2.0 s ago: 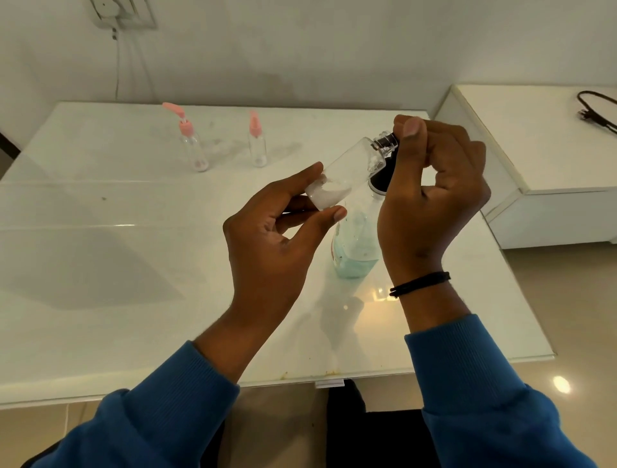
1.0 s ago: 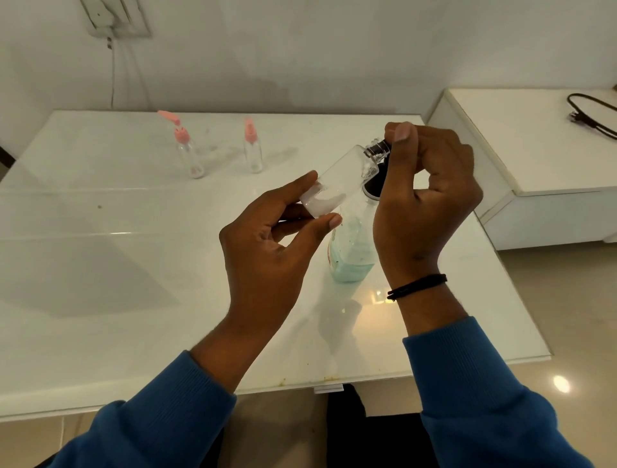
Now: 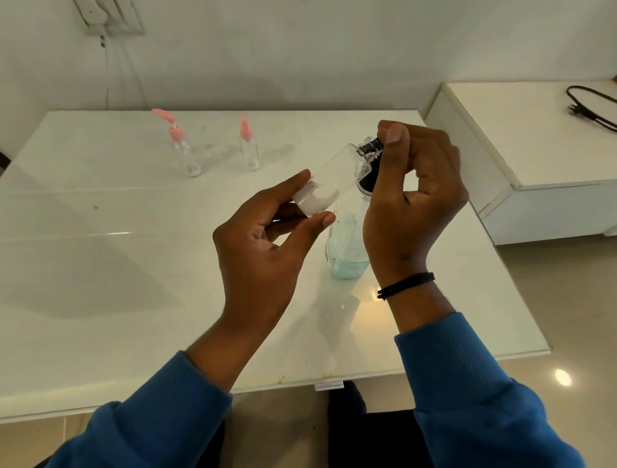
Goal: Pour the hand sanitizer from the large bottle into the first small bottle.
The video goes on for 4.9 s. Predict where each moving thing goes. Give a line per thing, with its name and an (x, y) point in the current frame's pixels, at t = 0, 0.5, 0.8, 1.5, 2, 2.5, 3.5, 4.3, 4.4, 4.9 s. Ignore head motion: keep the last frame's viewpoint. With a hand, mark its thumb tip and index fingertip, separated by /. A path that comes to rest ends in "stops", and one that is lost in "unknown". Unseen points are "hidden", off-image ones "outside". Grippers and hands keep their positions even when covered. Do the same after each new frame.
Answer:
right hand: (407, 134)/(384, 143) (408, 131)/(387, 137) (404, 130)/(389, 131) (405, 135)/(386, 137) (409, 131)/(388, 134) (410, 130)/(391, 130) (412, 130)/(391, 132) (412, 126)/(390, 135) (411, 129)/(391, 137) (404, 137)/(383, 142)

